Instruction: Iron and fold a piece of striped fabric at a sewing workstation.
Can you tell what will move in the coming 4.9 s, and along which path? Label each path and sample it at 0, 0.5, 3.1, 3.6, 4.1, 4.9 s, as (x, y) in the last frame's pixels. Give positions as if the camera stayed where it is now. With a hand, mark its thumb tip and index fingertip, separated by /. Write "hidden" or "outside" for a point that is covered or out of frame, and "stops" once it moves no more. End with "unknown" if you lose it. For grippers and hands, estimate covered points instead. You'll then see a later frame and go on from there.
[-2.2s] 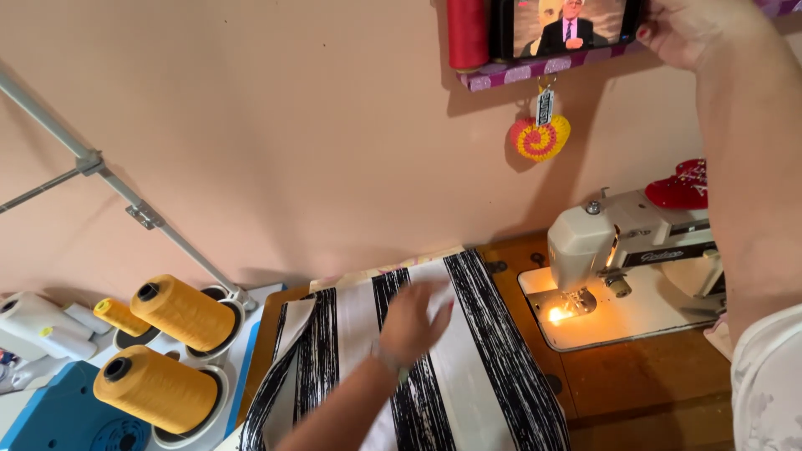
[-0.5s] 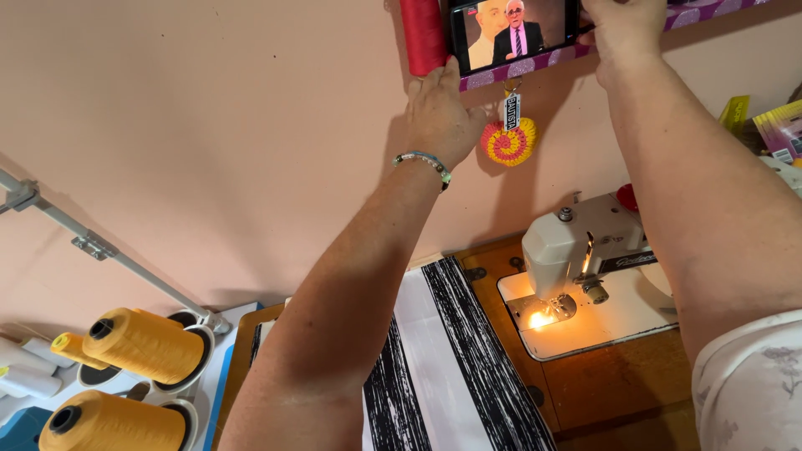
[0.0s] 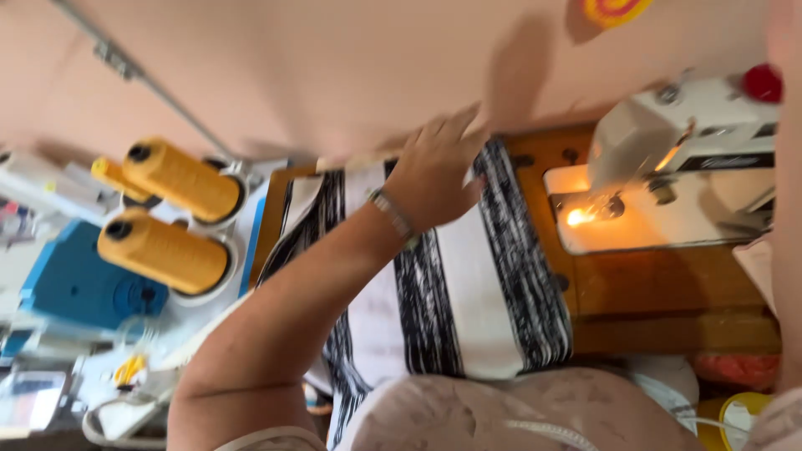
black and white striped fabric: (432, 276) (415, 292) (485, 218) (503, 206) (504, 241) (515, 240)
left hand: (474, 178)/(489, 119) (307, 300)/(297, 271) (275, 8)/(261, 28) (327, 31)/(315, 52) (353, 98)/(341, 111) (361, 267)/(342, 242)

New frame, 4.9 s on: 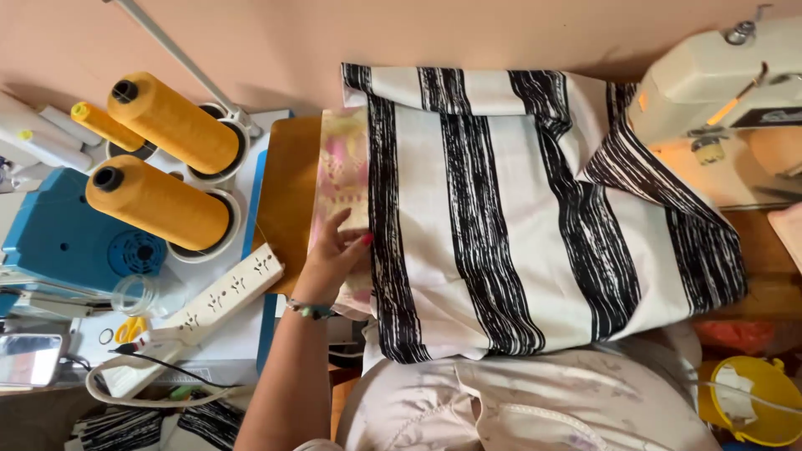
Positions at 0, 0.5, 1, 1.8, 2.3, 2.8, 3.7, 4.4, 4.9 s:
black and white striped fabric: (539, 213) (545, 213) (540, 213) (487, 215) (504, 237) (505, 221) (476, 209) (460, 211) (471, 229)
white and lilac iron: hidden hidden hidden (487, 100) (484, 199) (471, 184) (398, 126) (383, 146) (385, 187)
left hand: (369, 238)/(347, 211) (391, 220)/(360, 190) (391, 247)/(376, 210) (382, 253)/(385, 238) (377, 255)/(379, 240) (377, 256)/(359, 217) (377, 255)/(361, 219) (376, 310)/(373, 313) (385, 340)/(380, 330)

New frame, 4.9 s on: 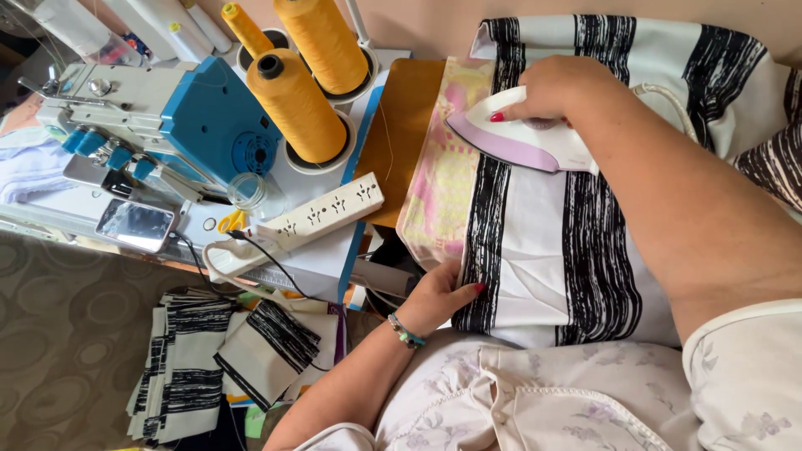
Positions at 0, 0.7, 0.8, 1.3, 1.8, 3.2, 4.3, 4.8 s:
black and white striped fabric: (595, 200) (606, 222) (609, 224) (640, 190) (622, 182) stops
white and lilac iron: (521, 134) (516, 203) (516, 213) (517, 250) (514, 167) (506, 136) (509, 216) (536, 192)
left hand: (480, 287)/(475, 277) (476, 289)/(480, 292) (480, 288)/(482, 292) (453, 291)/(436, 297) (475, 236)/(446, 240) (475, 246)/(450, 245) unknown
right hand: (493, 121)/(538, 116) (493, 192)/(524, 175) (495, 202)/(522, 186) (498, 240)/(525, 224) (491, 148)/(525, 134) (476, 128)/(519, 114) (491, 213)/(513, 184) (514, 177)/(533, 153)

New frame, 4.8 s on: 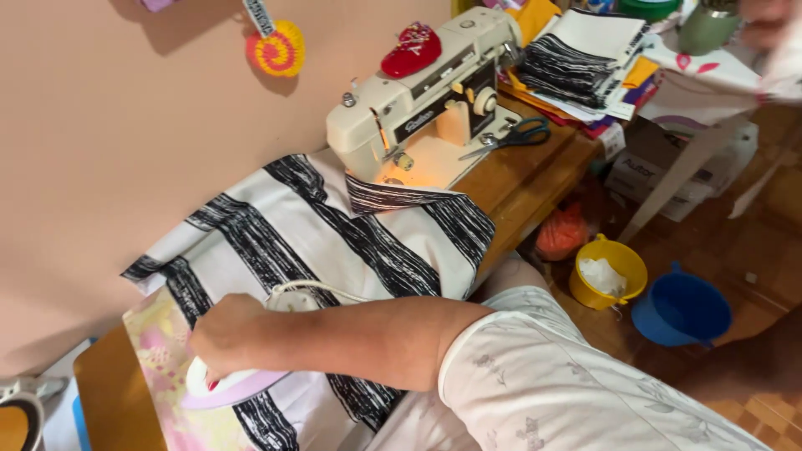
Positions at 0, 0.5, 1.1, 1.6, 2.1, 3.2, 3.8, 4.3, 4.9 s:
white and lilac iron: (244, 373) (232, 383) (232, 402) (223, 391) (209, 312) (246, 425) (194, 318) (184, 319) (276, 407)
pastry in a white napkin: hidden (516, 119) (520, 222) outside hidden hidden outside outside outside
right hand: (208, 391)/(216, 351) (229, 388)/(215, 366) (538, 247)/(513, 198) (268, 322)/(251, 304) (156, 321)/(194, 279) (223, 435)/(244, 391) (143, 324)/(183, 283) (142, 330)/(172, 296) (257, 419)/(272, 378)

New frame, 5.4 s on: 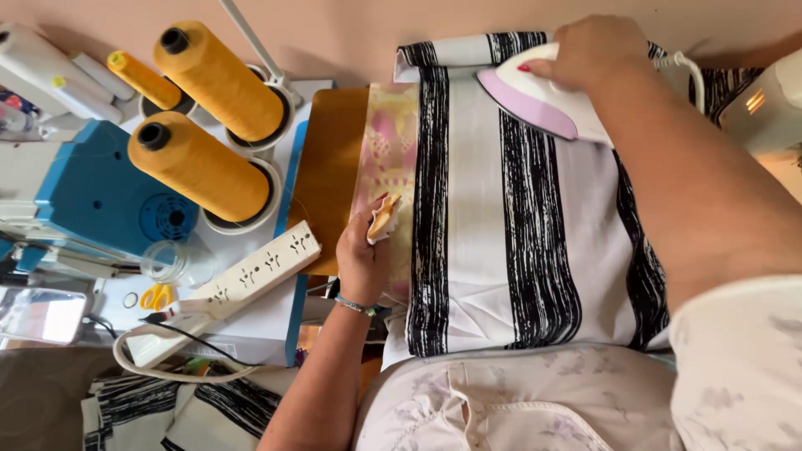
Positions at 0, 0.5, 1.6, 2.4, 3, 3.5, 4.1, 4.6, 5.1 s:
white and lilac iron: (551, 98) (548, 159) (481, 121) (456, 167) (485, 272) (490, 128) (447, 254) (450, 261) (441, 258)
pastry in a white napkin: (383, 218) (385, 216) (381, 218) (378, 233) outside hidden hidden hidden hidden
left hand: (376, 236)/(382, 202) (383, 230)/(382, 203) (372, 244)/(377, 201) (368, 246)/(370, 221) outside outside outside outside outside
right hand: (524, 67)/(565, 51) (523, 144)/(565, 131) (448, 99)/(489, 87) (422, 148)/(460, 134) (462, 269)/(492, 237) (454, 98)/(503, 92) (427, 255)/(467, 236) (433, 262)/(472, 237) (422, 257)/(454, 229)

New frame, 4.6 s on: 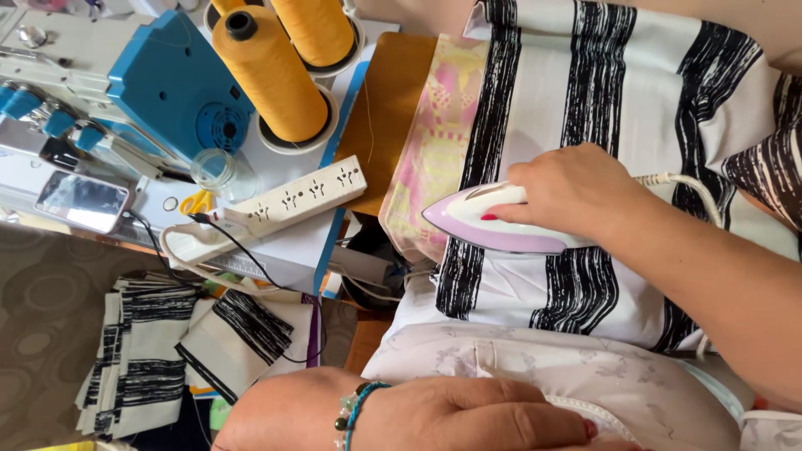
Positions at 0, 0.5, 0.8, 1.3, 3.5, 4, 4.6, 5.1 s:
white and lilac iron: (508, 220) (499, 216) (498, 216) (491, 224) (521, 103) (512, 200) (561, 140) (644, 107)
pastry in a white napkin: hidden hidden hidden (408, 350) (305, 250) stops
left hand: (524, 447)/(577, 422) outside/(590, 430) outside/(578, 429) (385, 369)/(410, 331) unknown
right hand: (491, 218)/(533, 201) (482, 210)/(517, 191) (481, 210)/(518, 192) (470, 215)/(511, 201) (492, 84)/(529, 78) (491, 183)/(512, 171) (527, 113)/(558, 104) (620, 79)/(661, 78)

